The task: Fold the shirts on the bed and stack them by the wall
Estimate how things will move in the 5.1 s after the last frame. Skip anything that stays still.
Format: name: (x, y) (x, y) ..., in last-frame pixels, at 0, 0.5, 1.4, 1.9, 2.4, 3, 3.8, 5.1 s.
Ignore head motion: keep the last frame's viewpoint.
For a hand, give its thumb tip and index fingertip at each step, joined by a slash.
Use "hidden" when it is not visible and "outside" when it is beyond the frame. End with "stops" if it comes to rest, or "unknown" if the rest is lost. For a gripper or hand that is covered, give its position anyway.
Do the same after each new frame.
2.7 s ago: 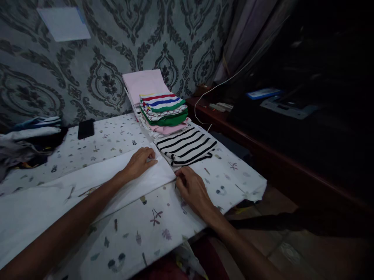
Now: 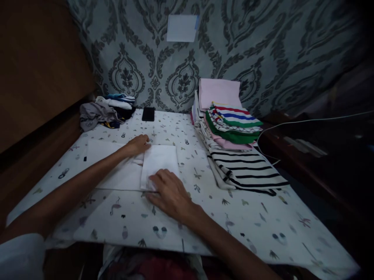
plain white shirt: (137, 168) (135, 168) (134, 167) (134, 168) (135, 168) (124, 167) (125, 165) (156, 172)
left hand: (150, 146)/(150, 144) (148, 144)/(148, 142) (167, 143)/(171, 141) (166, 148)/(165, 147) (170, 146)/(171, 144) (169, 191)/(170, 189) (175, 187)/(172, 184) (167, 145)/(169, 141)
right hand: (149, 191)/(150, 183) (150, 180)/(144, 179) (138, 202)/(136, 182) (175, 189)/(171, 194) (175, 189)/(171, 195) (169, 159)/(163, 154) (167, 156)/(162, 151) (188, 174)/(188, 167)

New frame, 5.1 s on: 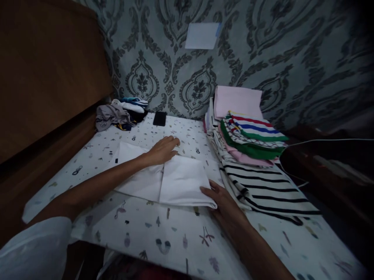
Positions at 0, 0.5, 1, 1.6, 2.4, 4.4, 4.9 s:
plain white shirt: (164, 179) (135, 170) (123, 164) (127, 169) (135, 169) (122, 172) (176, 180)
left hand: (178, 153)/(180, 149) (135, 131)/(145, 148) (120, 153)/(125, 145) (114, 156)/(115, 147) (140, 167)/(144, 155) unknown
right hand: (199, 186)/(198, 179) (129, 146)/(136, 137) (125, 179)/(121, 174) (131, 172)/(135, 158) (151, 148)/(158, 153) (142, 170)/(148, 165) (189, 162)/(192, 156)

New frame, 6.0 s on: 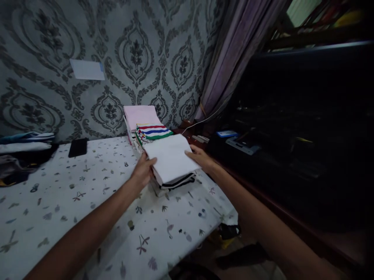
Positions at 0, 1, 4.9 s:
plain white shirt: (172, 158) (172, 172) (173, 170)
left hand: (157, 164)/(152, 151) (153, 160)/(153, 162) outside
right hand: (181, 154)/(182, 152) (175, 157)/(172, 155) unknown

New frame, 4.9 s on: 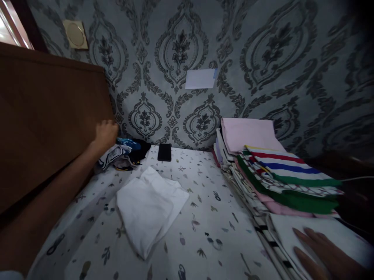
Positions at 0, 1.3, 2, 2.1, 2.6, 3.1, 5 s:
white shirt with tiger print: (151, 206) (151, 206) (150, 202) (164, 191) (174, 244) (175, 242) (177, 240)
black garment: (139, 152) (118, 146) (114, 144) stops
left hand: (117, 133)/(118, 131) (110, 150)/(111, 150) (128, 188)/(137, 190) (127, 177)/(133, 178) (121, 206)/(117, 212) (138, 205)/(138, 208) (140, 190)/(136, 176)

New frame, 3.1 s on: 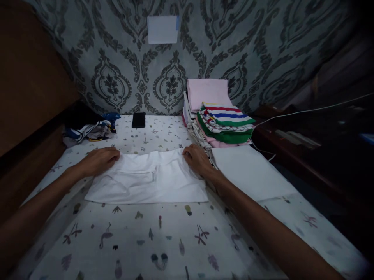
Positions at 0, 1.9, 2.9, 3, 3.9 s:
left hand: (115, 160)/(116, 163) (116, 150)/(111, 141) (108, 139)/(112, 139) (109, 142)/(111, 141) (95, 185)/(95, 179)
right hand: (188, 154)/(183, 155) (180, 151)/(181, 146) (174, 128)/(172, 128) (174, 129)/(173, 129) (183, 211)/(183, 222)

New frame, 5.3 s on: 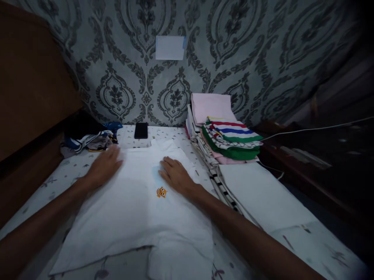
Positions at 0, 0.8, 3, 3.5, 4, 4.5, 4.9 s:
white shirt with tiger print: (143, 198) (144, 192) (144, 177) (144, 178) (145, 178) (144, 176) (145, 174)
left hand: (121, 163)/(121, 152) (152, 229)/(164, 212) (97, 184)/(95, 175) (96, 185)/(95, 176) (94, 183)/(93, 176) (129, 205)/(133, 183) (104, 189)/(109, 172)
right hand: (160, 174)/(159, 164) (189, 229)/(177, 213) (176, 167)/(175, 167) (186, 167)/(183, 162) (202, 196)/(199, 193) (163, 190)/(158, 176) (167, 186)/(164, 174)

